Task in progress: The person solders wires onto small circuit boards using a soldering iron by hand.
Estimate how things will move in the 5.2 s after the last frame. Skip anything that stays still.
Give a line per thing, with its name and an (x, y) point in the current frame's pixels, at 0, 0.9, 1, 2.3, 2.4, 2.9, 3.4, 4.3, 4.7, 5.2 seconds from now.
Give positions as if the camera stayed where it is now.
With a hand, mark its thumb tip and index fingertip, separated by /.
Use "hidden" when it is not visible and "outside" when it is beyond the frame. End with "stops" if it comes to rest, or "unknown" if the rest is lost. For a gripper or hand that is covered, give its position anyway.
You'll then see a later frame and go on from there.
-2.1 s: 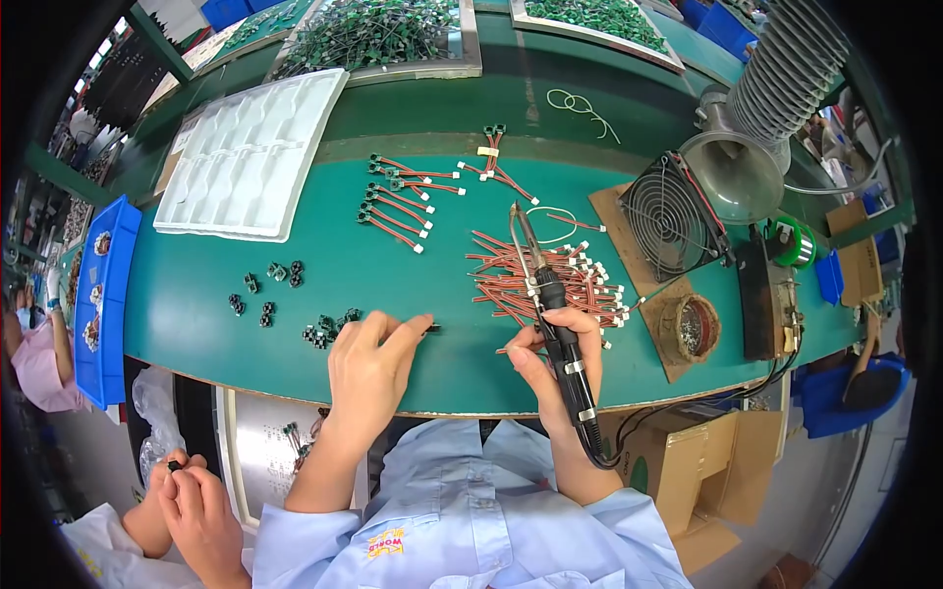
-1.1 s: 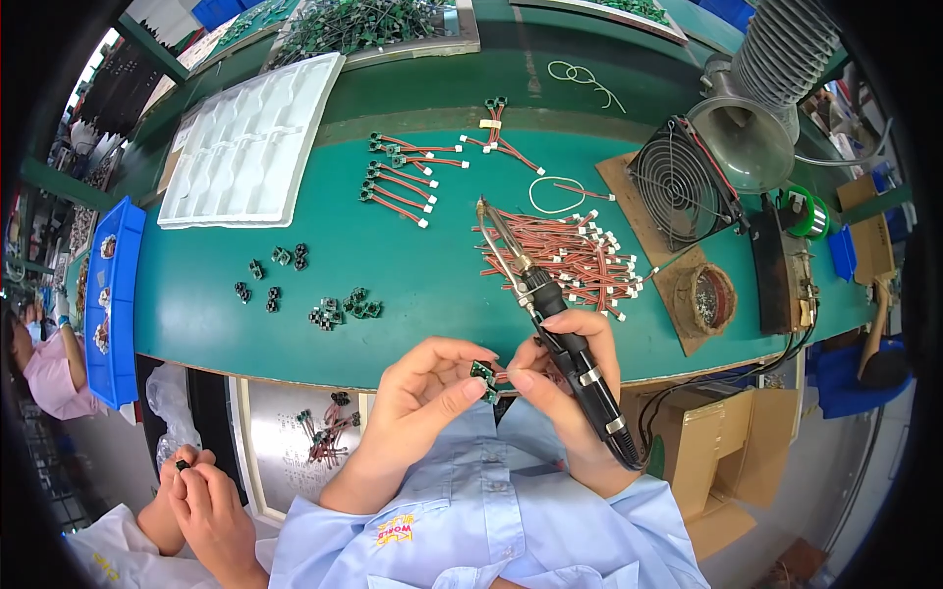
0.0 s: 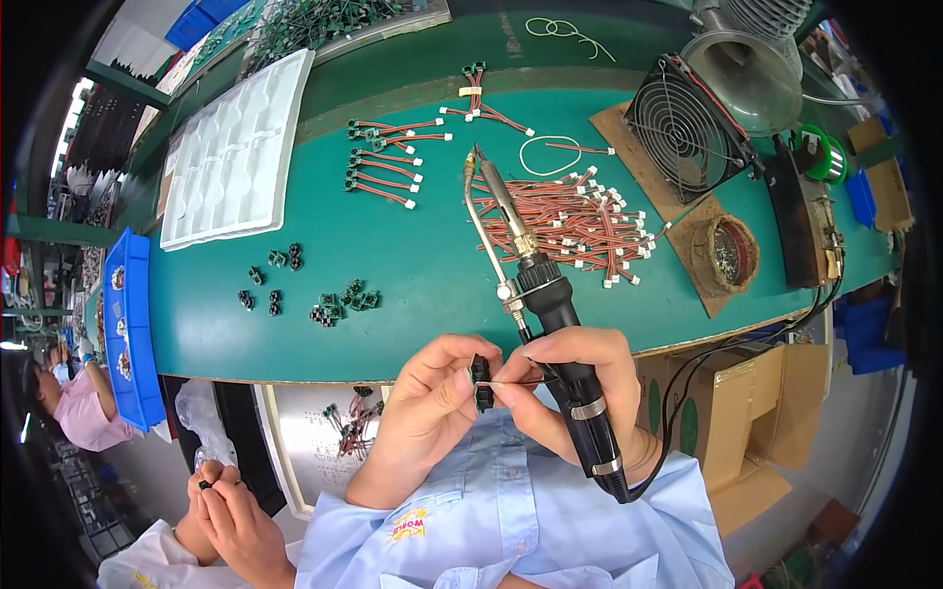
black soldering iron with solder feed tube: (550, 297) (540, 294) (540, 293) (542, 295) (542, 296) (565, 293) (617, 307) (594, 284) (587, 280) (598, 283)
small green circuit board: (482, 383) (483, 383) (483, 383) (487, 393) (486, 394) (482, 395) (517, 355) (495, 351) (483, 347) (484, 340)
red wire with white connector: (522, 384) (519, 381) (519, 381) (535, 387) (533, 387) (531, 401) (571, 349) (537, 333) (528, 328) (529, 323)
left hand: (462, 384)/(484, 350) (468, 386)/(486, 353) (469, 385)/(487, 353) (480, 395)/(483, 367) (476, 395)/(480, 366) (462, 381)/(478, 370) (506, 356)/(512, 333) (488, 353)/(489, 335) (474, 345)/(481, 331) (477, 338)/(475, 321)
right hand: (503, 396)/(535, 347) (503, 392)/(529, 338) (503, 392)/(530, 337) (514, 402)/(534, 333) (513, 404)/(533, 335) (524, 419)/(560, 338) (576, 362)/(602, 286) (567, 327)/(588, 250) (563, 325)/(583, 248) (561, 312)/(598, 239)

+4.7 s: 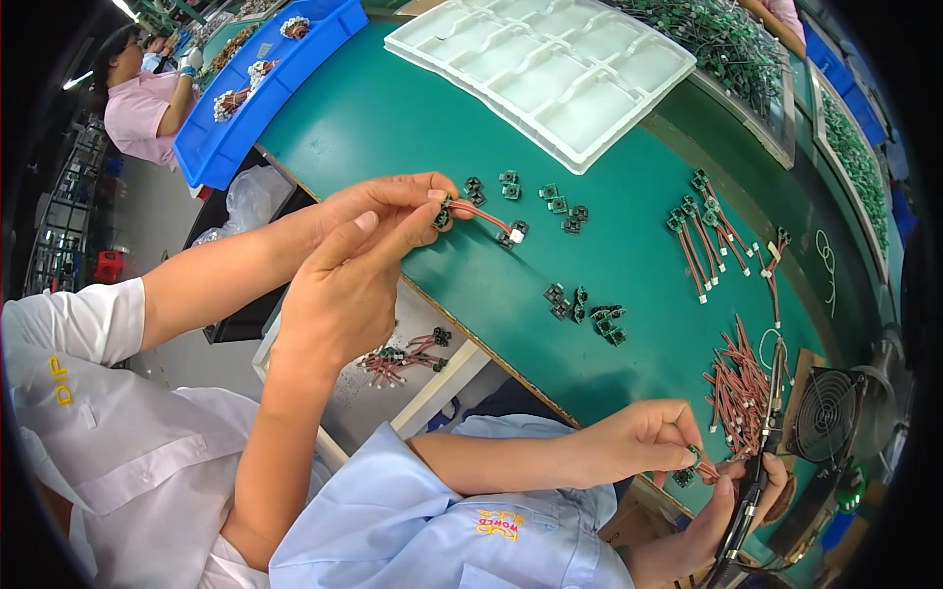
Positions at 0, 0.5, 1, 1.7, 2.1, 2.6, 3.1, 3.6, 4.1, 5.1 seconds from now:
black soldering iron with solder feed tube: (756, 471) (763, 480) (762, 481) (754, 476) (773, 471) (776, 473) (723, 511) (671, 495) (692, 505) (671, 496)
small green circuit board: (688, 465) (692, 460) (683, 446) (672, 452) (670, 461) (670, 459) (672, 396) stops
red wire with white connector: (713, 473) (719, 471) (716, 460) (702, 463) (706, 481) (711, 481) (706, 403) stops
left hand: (687, 460)/(692, 451) (690, 456)/(696, 443) (678, 446)/(683, 433) (668, 448)/(672, 434) (671, 451)/(676, 440) (668, 451)/(674, 438) (668, 397)/(670, 384) (667, 396)/(670, 384) (666, 389)/(669, 377) (668, 400)/(673, 389)
right hand: (726, 485)/(764, 448) (739, 481)/(778, 454) (739, 478)/(778, 457) (728, 479)/(764, 451) (729, 524)/(767, 477) (716, 514)/(761, 480) (700, 534)/(740, 509) (642, 515)/(669, 498) (655, 525)/(686, 510) (641, 517)/(669, 498)

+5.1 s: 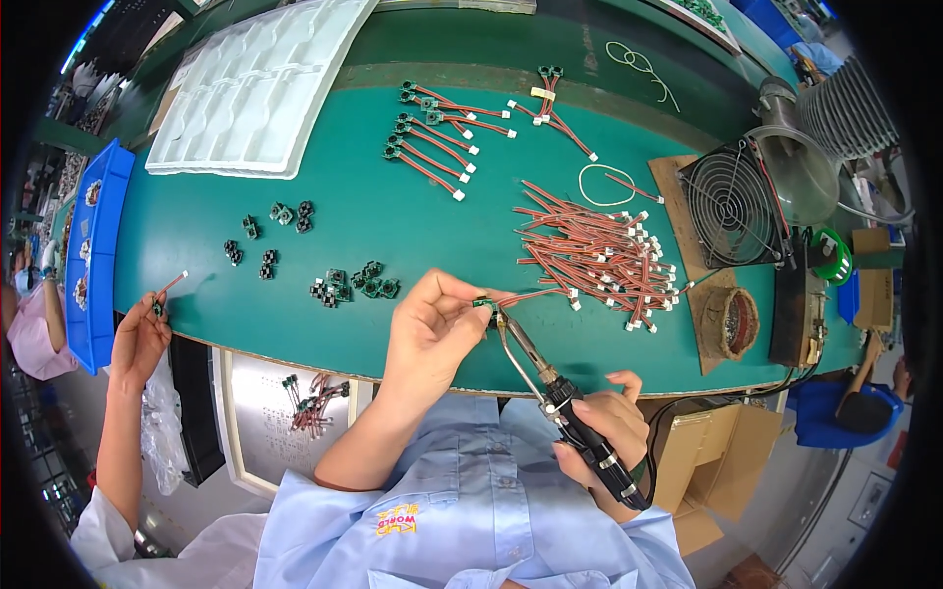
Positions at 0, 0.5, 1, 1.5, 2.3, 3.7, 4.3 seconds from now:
black soldering iron with solder feed tube: (567, 403) (566, 402) (566, 401) (571, 408) (714, 412) (569, 408) (701, 414)
right hand: (549, 440)/(563, 409) (550, 439)/(563, 404) (551, 438)/(564, 403) (554, 442)/(566, 407) (677, 420)/(703, 399) (554, 446)/(568, 411) (667, 419)/(707, 403)

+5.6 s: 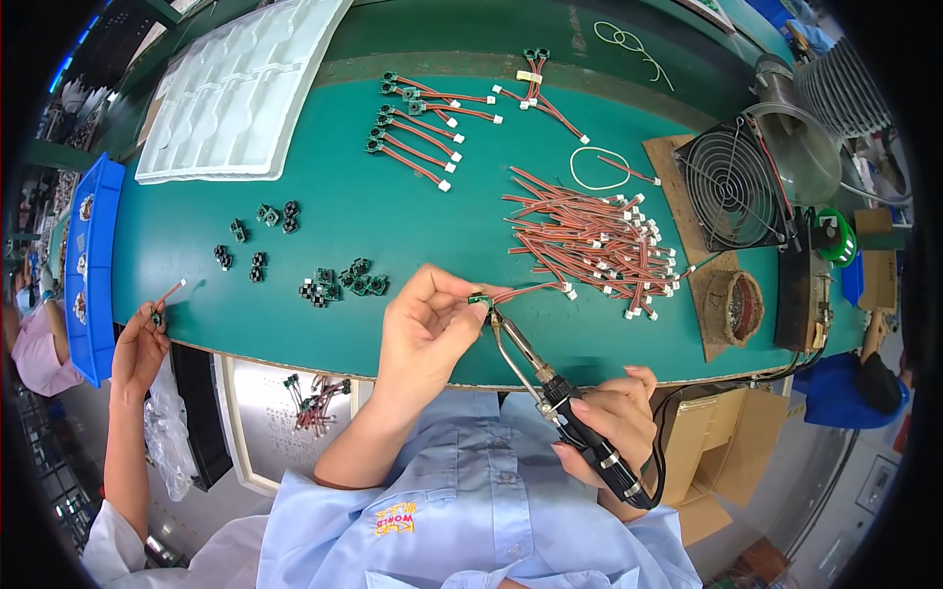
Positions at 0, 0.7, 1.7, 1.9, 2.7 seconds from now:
black soldering iron with solder feed tube: (564, 402) (691, 416) (586, 409) (563, 406) (700, 388)
small green circuit board: (482, 306) (490, 306) (484, 307) (482, 307) (480, 335)
red wire with white connector: (530, 287) (537, 288) (534, 289) (533, 290) (546, 329)
right hand: (550, 444)/(562, 407) (639, 424)/(683, 397) unknown

